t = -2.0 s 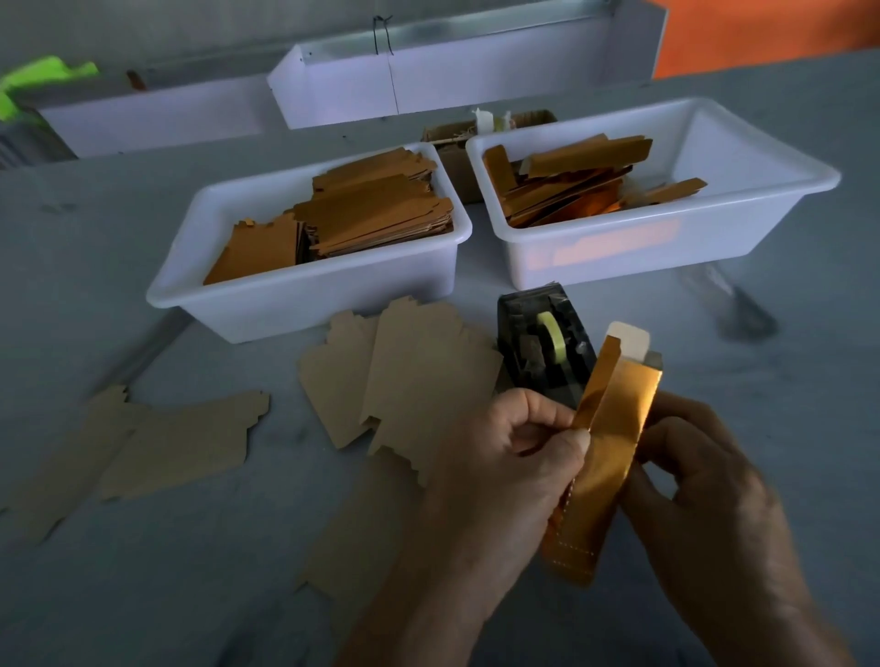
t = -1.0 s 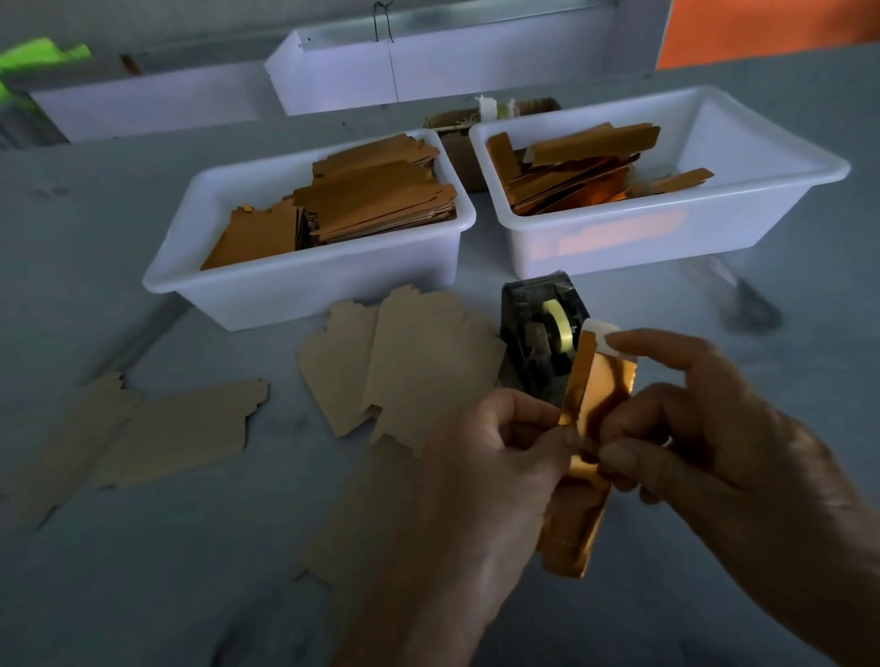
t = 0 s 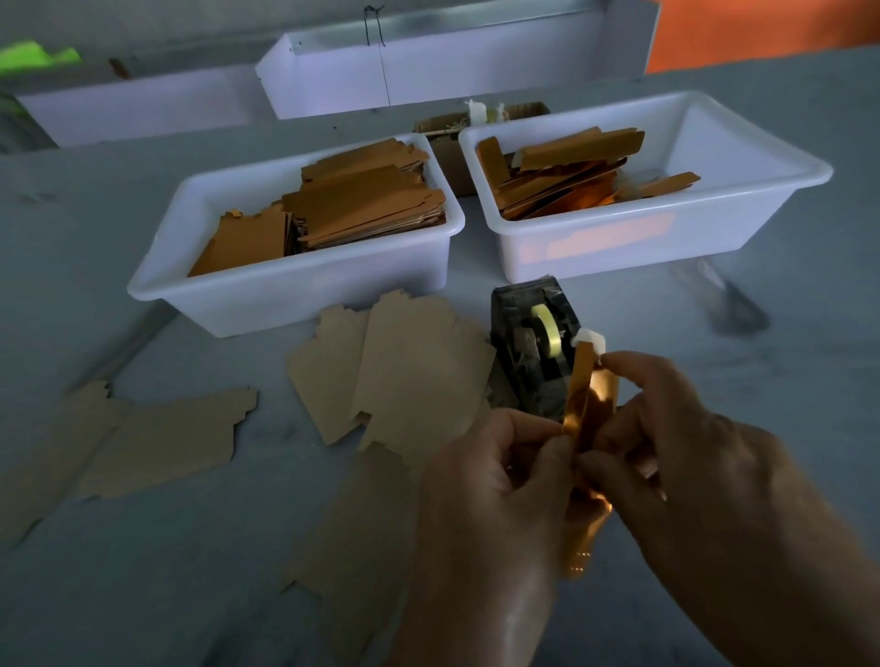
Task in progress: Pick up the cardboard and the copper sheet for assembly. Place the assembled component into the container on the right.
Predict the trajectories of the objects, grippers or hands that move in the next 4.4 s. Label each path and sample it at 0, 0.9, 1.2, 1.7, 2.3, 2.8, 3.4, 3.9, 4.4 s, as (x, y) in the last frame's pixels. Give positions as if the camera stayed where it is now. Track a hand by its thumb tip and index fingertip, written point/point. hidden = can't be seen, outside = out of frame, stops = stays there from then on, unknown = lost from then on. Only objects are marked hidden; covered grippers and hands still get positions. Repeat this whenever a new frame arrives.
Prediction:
copper foil carton: (587, 451) (576, 178) (510, 94) (542, 164) stops
copper foil carton: (421, 371) (421, 371) (405, 364) (426, 366) (465, 432) (475, 429) (481, 429) (509, 496) (515, 474)
left hand: (568, 428)/(589, 444) (453, 389)/(438, 355) (442, 462)/(432, 412) (456, 439)/(458, 443) (482, 444)/(460, 408) (486, 423)/(477, 410) (497, 421)/(508, 458) (511, 475)/(528, 471) (502, 435)/(518, 440)
right hand: (564, 440)/(573, 342) (582, 166)/(583, 163) (573, 203)/(558, 194) (471, 431)/(466, 424) (501, 453)/(494, 474) (507, 440)/(515, 463) (493, 458)/(499, 461) (524, 453)/(494, 455) (518, 422)/(503, 423)

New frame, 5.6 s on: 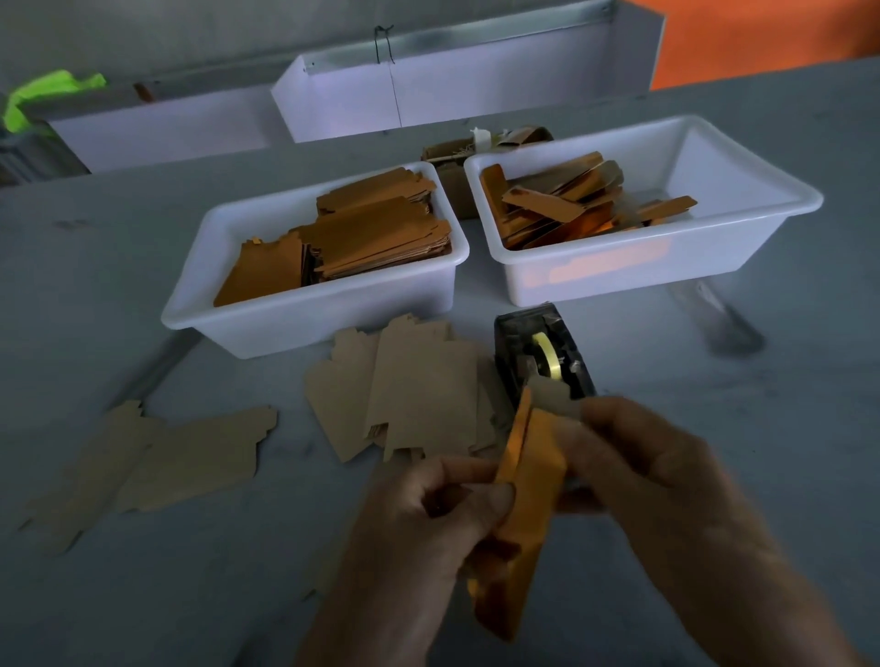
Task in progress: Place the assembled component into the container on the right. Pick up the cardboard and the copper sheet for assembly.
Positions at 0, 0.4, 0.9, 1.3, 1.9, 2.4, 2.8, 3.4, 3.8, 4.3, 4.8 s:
copper foil carton: (524, 502) (494, 467) (501, 433) (539, 397) (527, 425) (558, 414) (554, 435) (552, 440) (554, 422) (544, 406) (569, 176)
left hand: (520, 483)/(514, 477) (478, 455)/(491, 465) (486, 417)/(501, 429) (521, 385)/(535, 392) (511, 416)/(525, 429) (547, 395)/(549, 400) (553, 419)/(555, 423) (543, 437)/(563, 432) (539, 415)/(558, 428) (532, 413)/(531, 396) (422, 380)/(384, 374)
right hand: (562, 446)/(537, 423) (569, 467)/(605, 376) (554, 396)/(558, 393) (548, 392)/(548, 396) (563, 422)/(570, 438) (578, 418)/(581, 432) (568, 444)/(555, 438) (546, 430)/(553, 343) (543, 428)/(542, 355) (526, 416)/(539, 400) (570, 164)/(569, 169)

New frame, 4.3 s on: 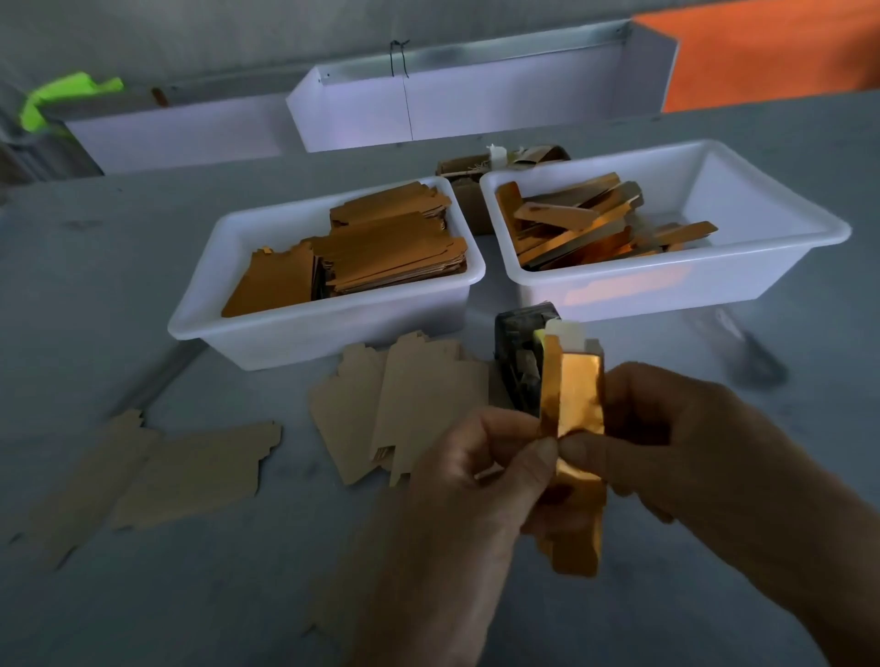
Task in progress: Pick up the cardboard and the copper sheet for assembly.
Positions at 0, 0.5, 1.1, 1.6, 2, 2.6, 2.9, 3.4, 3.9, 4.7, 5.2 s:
copper foil carton: (575, 447) (591, 200) (584, 205) stops
copper foil carton: (429, 397) (433, 399) (433, 429) (475, 442) (484, 450) (502, 449) (518, 503) (525, 484) (546, 461) (545, 463) (561, 454)
left hand: (558, 451)/(555, 431) (434, 403)/(394, 393) (418, 422)/(400, 414) (492, 460)/(483, 412) (494, 425)/(490, 414) (537, 424)/(524, 483) (522, 443)/(536, 456) (525, 466)/(522, 435) (519, 542)/(521, 506) (518, 431)/(527, 451) (538, 430)/(548, 444)
right hand: (552, 454)/(564, 435) (592, 186)/(590, 191) (548, 389)/(538, 367) (492, 467)/(486, 454) (510, 458)/(510, 451) (479, 457)/(492, 416) (533, 490)/(505, 428) (519, 461)/(512, 460) (498, 472)/(512, 446) (583, 409)/(577, 422) (571, 409)/(560, 421)

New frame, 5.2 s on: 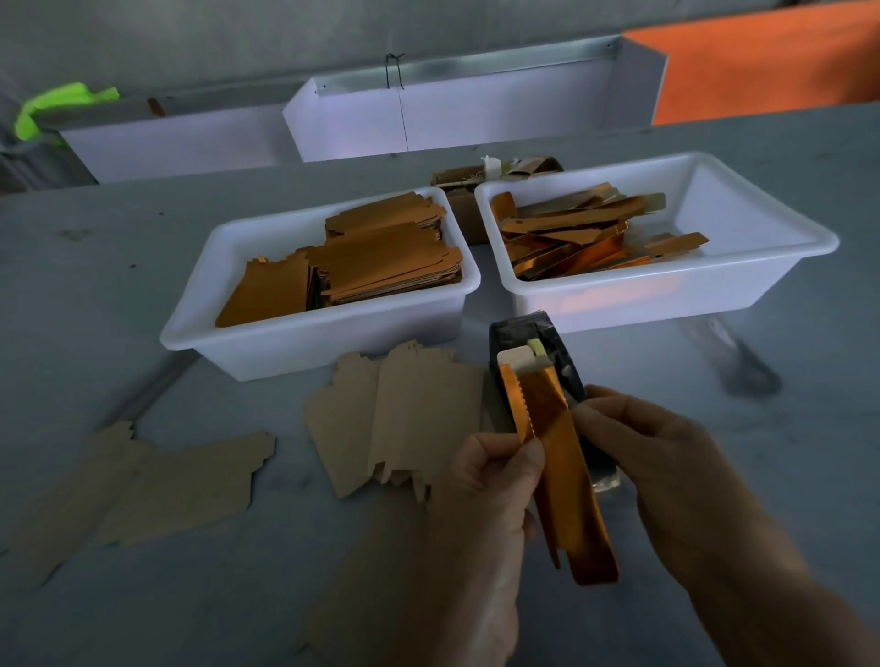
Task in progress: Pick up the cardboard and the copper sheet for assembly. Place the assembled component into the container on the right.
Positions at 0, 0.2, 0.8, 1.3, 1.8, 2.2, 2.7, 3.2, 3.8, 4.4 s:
copper foil carton: (557, 465) (557, 465) (577, 470) (578, 462) (565, 487) (570, 484) (583, 466) (567, 460) (575, 221) (575, 221)
copper foil carton: (428, 411) (428, 411) (428, 411) (428, 411) (428, 411) (428, 411) (428, 411) (428, 411) (423, 408) (477, 399)
left hand: (534, 440)/(545, 455) (538, 443)/(546, 459) (565, 434)/(563, 448) (566, 424)/(572, 436) (573, 466)/(576, 468) (579, 460)/(582, 466) (562, 458)/(588, 480) (551, 458)/(566, 470) (485, 517)/(463, 465) (522, 481)/(516, 481)
right hand: (567, 420)/(555, 432) (584, 439)/(581, 455) (576, 462)/(583, 477) (626, 430)/(641, 443) (574, 481)/(545, 409) (558, 472)/(572, 399) (564, 480)/(574, 414) (545, 471)/(573, 416) (593, 220)/(591, 213) (483, 421)/(479, 440)

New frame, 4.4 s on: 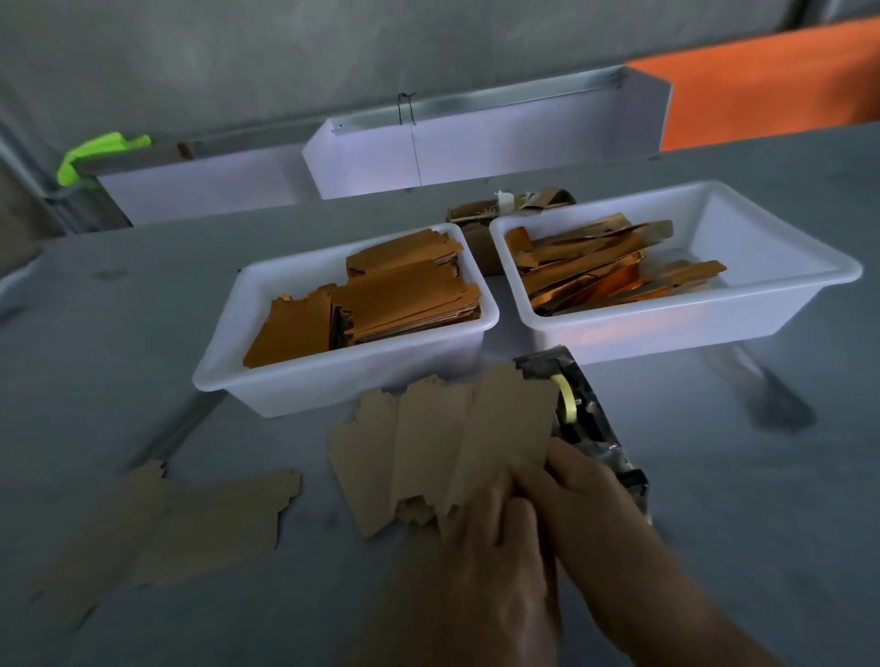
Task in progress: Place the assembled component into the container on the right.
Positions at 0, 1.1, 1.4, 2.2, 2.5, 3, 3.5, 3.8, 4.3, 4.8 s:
copper foil carton: (500, 440) (510, 486) (507, 487) (526, 524) (557, 560) (562, 505) (547, 553) (544, 528) (597, 525) (598, 529)
left hand: (550, 525)/(543, 524) (543, 499)/(523, 462) (529, 484)/(521, 458) (526, 483)/(529, 540) (559, 531)/(544, 523) (540, 599)/(525, 522) (546, 553)/(528, 525) (551, 523)/(548, 519) (583, 503)/(587, 510) (587, 504)/(587, 511)
right hand: (507, 461)/(504, 481) (545, 510)/(533, 489) (537, 517)/(529, 491) (536, 526)/(553, 469) (552, 540)/(521, 499) (527, 527)/(516, 519) (520, 517)/(516, 527) (623, 434)/(615, 439) (592, 468)/(585, 483) (612, 491)/(614, 512)

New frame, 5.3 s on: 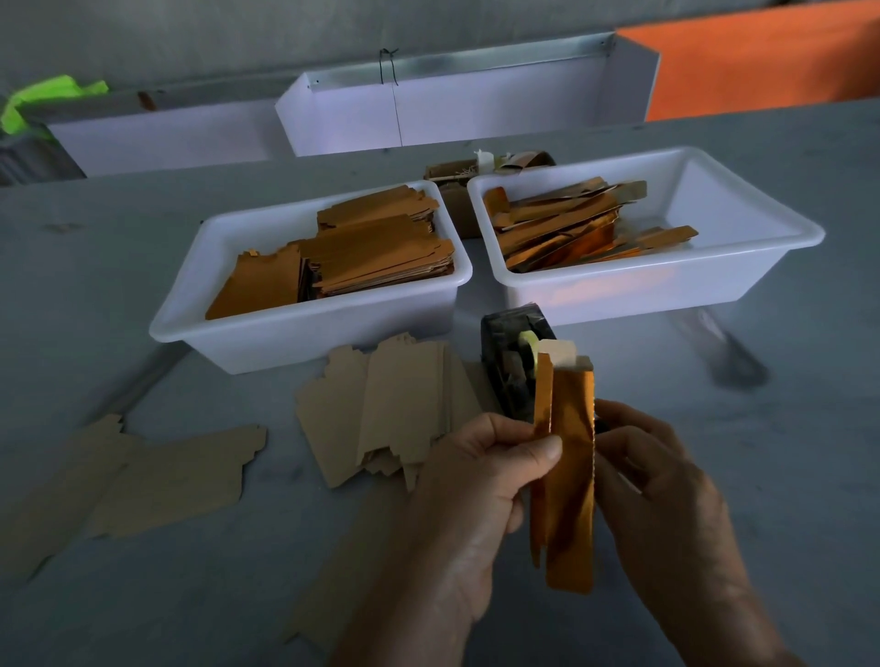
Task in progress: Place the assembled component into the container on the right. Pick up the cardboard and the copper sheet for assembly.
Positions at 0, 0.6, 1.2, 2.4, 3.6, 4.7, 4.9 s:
copper foil carton: (565, 465) (558, 459) (550, 479) (561, 434) (555, 207) stops
copper foil carton: (401, 399) (401, 399) (401, 399) (401, 399) (416, 396) (485, 437) (473, 431)
left hand: (558, 444)/(556, 447) (563, 449)/(554, 442) (553, 469)/(563, 453) (532, 450)/(563, 456) (431, 407)/(396, 346) (502, 434)/(493, 408) (498, 428)/(497, 450)
right hand: (572, 457)/(569, 470) (619, 484)/(598, 475) (568, 486)/(563, 357) (531, 461)/(580, 346) (505, 427)/(499, 388) (490, 429)/(491, 422) (522, 402)/(476, 383)

